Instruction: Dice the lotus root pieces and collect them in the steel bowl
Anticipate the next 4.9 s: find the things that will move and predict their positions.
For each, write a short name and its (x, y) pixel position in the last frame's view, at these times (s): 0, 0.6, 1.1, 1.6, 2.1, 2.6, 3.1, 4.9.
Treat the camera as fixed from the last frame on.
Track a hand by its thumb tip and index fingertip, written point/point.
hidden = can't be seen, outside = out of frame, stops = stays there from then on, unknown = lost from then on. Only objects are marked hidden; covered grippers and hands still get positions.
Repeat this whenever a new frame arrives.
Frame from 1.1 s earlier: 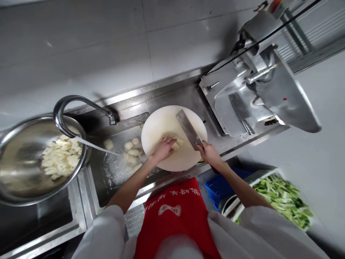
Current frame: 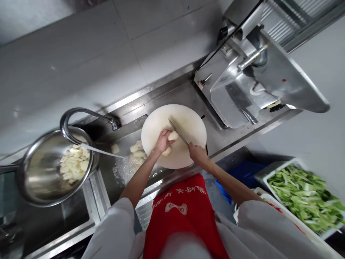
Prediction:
steel cleaver with black handle: (178, 132) (168, 125) (165, 125) (162, 126) (159, 126) (161, 127) (153, 141) hidden
peeled lotus root pieces: (171, 140) (172, 140) (171, 141) (174, 138) (172, 138) (167, 148) (167, 146) (174, 133)
left hand: (175, 140)/(174, 132) (174, 135)/(175, 139) (172, 137)/(174, 140) (169, 139)/(172, 142) (167, 140)/(169, 143) (164, 157)/(160, 148) (159, 160)/(158, 156) (178, 148)/(175, 134)
right hand: (190, 147)/(191, 146) (182, 141)/(183, 141) (178, 141)/(180, 141) (176, 143)/(178, 143) (171, 142)/(174, 142) (173, 141)/(175, 140) (167, 154)/(170, 153) unknown

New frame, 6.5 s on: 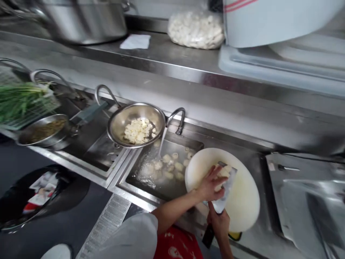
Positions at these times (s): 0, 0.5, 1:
steel cleaver with black handle: (225, 189) (139, 134) (214, 184)
peeled lotus root pieces: (223, 175) (134, 133) (134, 131)
left hand: (222, 191)/(226, 178) (130, 124)/(133, 123) (133, 124)/(131, 123)
right hand: (209, 201)/(211, 212) (144, 148)/(144, 149) (213, 208)/(218, 212)

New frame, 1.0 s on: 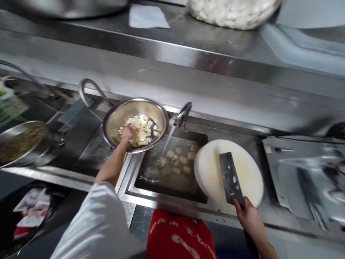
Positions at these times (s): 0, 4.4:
steel cleaver with black handle: (230, 178) (241, 182)
left hand: (135, 125)/(132, 124) (185, 173)/(185, 171)
right hand: (234, 201)/(238, 204) (244, 202)/(244, 198)

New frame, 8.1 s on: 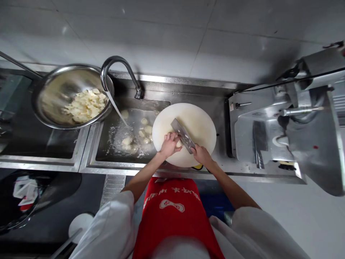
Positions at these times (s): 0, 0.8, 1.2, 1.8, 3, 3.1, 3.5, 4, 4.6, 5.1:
steel cleaver with black handle: (183, 135) (172, 128) (205, 135) (206, 138) (202, 138) (203, 138) (202, 135) (197, 131) (193, 127) (191, 127)
peeled lotus root pieces: (178, 142) (180, 136) (185, 132) (185, 140) stops
left hand: (181, 148)/(181, 140) (175, 145)/(178, 143) (189, 136)/(192, 134) (196, 149)/(198, 146) (194, 145)/(195, 139) (197, 145)/(196, 141) (200, 144)/(200, 145) (197, 143)/(197, 144) (192, 143)/(192, 146) (190, 142)/(190, 145)
right hand: (192, 149)/(194, 150) (180, 145)/(181, 146) (209, 151)/(211, 152) (210, 155)/(211, 156) (209, 158)/(209, 158) (209, 158)/(209, 158) (207, 155)/(206, 155) (202, 151)/(202, 152) (198, 146)/(197, 147) (195, 146)/(195, 146)

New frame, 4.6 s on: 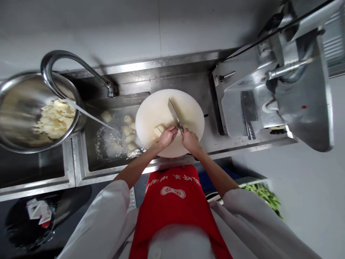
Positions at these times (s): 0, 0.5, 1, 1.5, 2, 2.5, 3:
steel cleaver with black handle: (175, 114) (173, 115) (171, 116) (163, 122) (159, 123) (154, 124) (150, 124)
left hand: (178, 131)/(179, 134) (175, 131)/(176, 134) (166, 134)/(171, 131) (159, 141)/(157, 135) (158, 140)/(160, 139) stops
right hand: (184, 134)/(184, 134) (181, 134)/(182, 134) (178, 133)/(179, 133) (174, 142)/(176, 142) (168, 140)/(171, 140) (165, 142)/(168, 142) (161, 143)/(164, 142)

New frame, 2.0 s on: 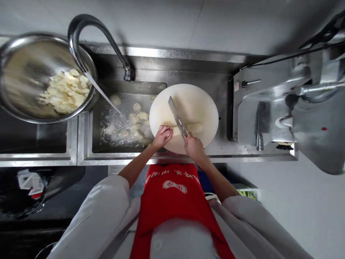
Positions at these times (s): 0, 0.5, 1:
steel cleaver with black handle: (177, 117) (171, 116) (166, 116)
right hand: (183, 136)/(185, 136) (179, 137)/(181, 137) (175, 137)/(177, 137)

